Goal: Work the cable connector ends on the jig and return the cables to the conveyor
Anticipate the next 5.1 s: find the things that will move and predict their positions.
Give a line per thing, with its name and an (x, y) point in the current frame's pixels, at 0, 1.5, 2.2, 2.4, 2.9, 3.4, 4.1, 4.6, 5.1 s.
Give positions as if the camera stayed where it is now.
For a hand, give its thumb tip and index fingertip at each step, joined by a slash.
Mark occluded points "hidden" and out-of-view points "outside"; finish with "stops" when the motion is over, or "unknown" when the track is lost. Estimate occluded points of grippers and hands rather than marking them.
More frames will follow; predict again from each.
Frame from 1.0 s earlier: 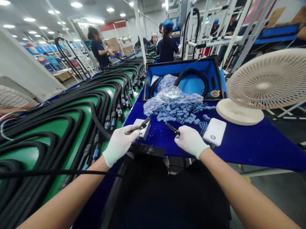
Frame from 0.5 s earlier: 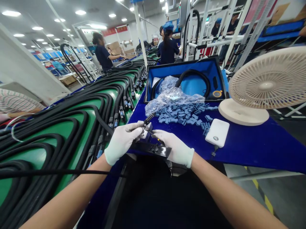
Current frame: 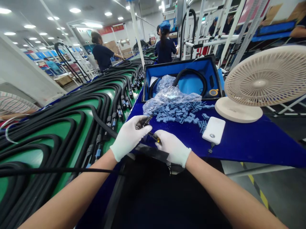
yellow-handled pliers: (155, 137) (173, 137) stops
black cable with connector: (117, 136) (118, 151) (116, 137) (102, 123) (108, 105) (123, 103) (96, 107) (60, 195) (60, 195)
small blue plastic clip: hidden hidden hidden hidden hidden (140, 120) (107, 129) (51, 222) (51, 222)
left hand: (149, 126)/(148, 117) (157, 143)/(161, 141) (128, 133)/(134, 134) (117, 121)/(118, 120) (124, 108)/(123, 106) (131, 110)/(130, 111) (105, 111)/(106, 111) (40, 216)/(37, 214) outside
right hand: (159, 143)/(155, 140) (159, 152)/(157, 132) (147, 153)/(148, 141) (166, 124)/(167, 123) (172, 114)/(169, 111) (140, 124)/(140, 125) (128, 128)/(133, 128) (132, 130)/(133, 130) (122, 138)/(121, 138)

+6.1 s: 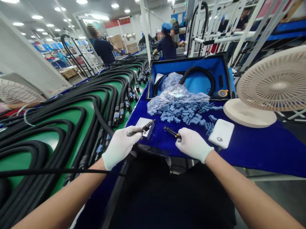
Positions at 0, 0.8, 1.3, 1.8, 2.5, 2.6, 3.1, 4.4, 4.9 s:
yellow-handled pliers: (173, 133) (157, 134) (160, 133) (163, 130) (186, 133) stops
black cable with connector: (115, 135) (117, 130) (119, 128) (117, 131) (124, 148) (123, 152) (126, 158) (125, 100) (127, 99)
small blue plastic clip: hidden hidden hidden hidden hidden hidden hidden (159, 120) (134, 119)
left hand: (142, 133)/(144, 130) (147, 129)/(150, 126) (155, 120)/(155, 116) (150, 115)/(153, 114) (161, 142)/(168, 140) (163, 144)/(169, 144) (165, 153)/(169, 125) (137, 106)/(136, 104) (137, 107)/(137, 105)
right hand: (180, 140)/(181, 141) (162, 145)/(152, 143) (163, 141)/(161, 139) (174, 138)/(170, 132) (165, 149)/(167, 137) (166, 150)/(167, 137) (168, 159)/(168, 145) (156, 124)/(158, 124) (131, 124)/(137, 125)

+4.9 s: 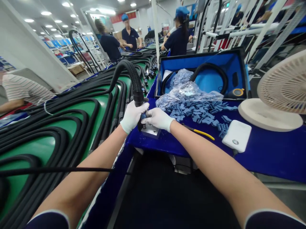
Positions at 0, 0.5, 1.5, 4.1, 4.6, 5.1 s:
yellow-handled pliers: (200, 132) (200, 132) (200, 132) (182, 130) (192, 139) (192, 139)
black cable with connector: (138, 97) (72, 139) hidden hidden hidden hidden
black cable with connector: hidden hidden (66, 136) (131, 134) (134, 150) (137, 148)
small blue plastic clip: (144, 117) (77, 161) hidden hidden hidden hidden
left hand: (149, 105)/(148, 102) (82, 140)/(79, 135) unknown
right hand: (142, 122)/(147, 124) (146, 124)/(144, 124) (116, 185)/(110, 164) (179, 147)/(178, 128) (175, 149)/(174, 130) (177, 149)/(179, 136)

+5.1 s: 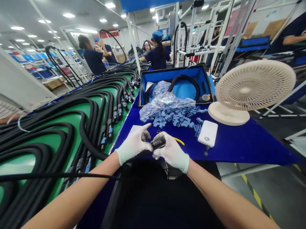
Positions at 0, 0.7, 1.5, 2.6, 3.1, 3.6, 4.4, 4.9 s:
yellow-handled pliers: (178, 141) (178, 141) (178, 141) (178, 141) (178, 141) (178, 141) (155, 138) (153, 142)
black cable with connector: (117, 158) (101, 112) (117, 111) (49, 213) (49, 213) hidden hidden hidden
black cable with connector: hidden hidden hidden outside outside (69, 141) (109, 147) (110, 144)
small blue plastic clip: hidden hidden (134, 125) outside outside hidden hidden hidden
left hand: (153, 147)/(151, 126) (120, 114)/(119, 113) (129, 116)/(128, 114) outside outside (86, 139)/(80, 126) (139, 134)/(139, 129) (141, 137)/(143, 132)
right hand: (157, 153)/(158, 141) (162, 125)/(161, 126) (133, 130)/(136, 132) (130, 137)/(128, 135) (122, 145)/(121, 143) (127, 169)/(115, 159) (164, 147)/(156, 144) (158, 149)/(150, 150)

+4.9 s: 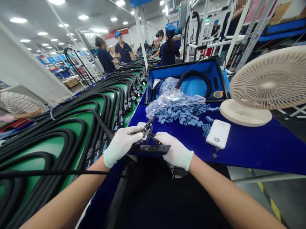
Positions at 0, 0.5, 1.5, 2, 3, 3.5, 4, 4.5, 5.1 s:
yellow-handled pliers: (156, 139) (156, 140) (179, 137) stops
black cable with connector: (115, 139) (116, 140) (122, 144) (119, 157) (110, 120) (106, 104) (117, 108) (121, 107) (57, 167)
small blue plastic clip: hidden hidden hidden hidden hidden (166, 120) (153, 127) (132, 125) (53, 194)
left hand: (144, 134)/(147, 129) (149, 127)/(151, 124) (158, 143)/(164, 140) (157, 155)/(160, 126) unknown
right hand: (161, 146)/(154, 147) (160, 147)/(157, 144) (162, 149)/(161, 130) (161, 159)/(154, 133) (166, 123)/(168, 122) (166, 125)/(164, 122) (149, 132)/(149, 132) (130, 128)/(135, 130) (133, 130)/(133, 130)

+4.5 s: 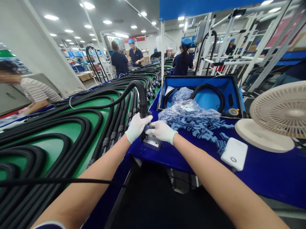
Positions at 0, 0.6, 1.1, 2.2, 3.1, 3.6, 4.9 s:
yellow-handled pliers: (198, 150) (198, 150) (198, 150) (198, 150) (184, 145) (177, 146) (187, 142)
black cable with connector: (143, 110) (73, 159) (78, 179) hidden hidden hidden hidden
black cable with connector: hidden hidden outside (133, 144) (135, 143) (136, 142) (145, 140)
small blue plastic clip: (147, 128) (66, 186) (68, 209) hidden hidden hidden hidden
left hand: (152, 117)/(151, 115) (80, 160)/(78, 155) (12, 208)/(5, 212) (144, 155)/(146, 143) (164, 137)/(165, 134) (165, 138)/(167, 135) (177, 129)/(173, 121)
right hand: (147, 132)/(151, 134) (149, 134)/(148, 133) (148, 136)/(147, 135) (166, 172)/(163, 144) (190, 155)/(181, 150) (178, 158)/(166, 152) (189, 154)/(184, 146)

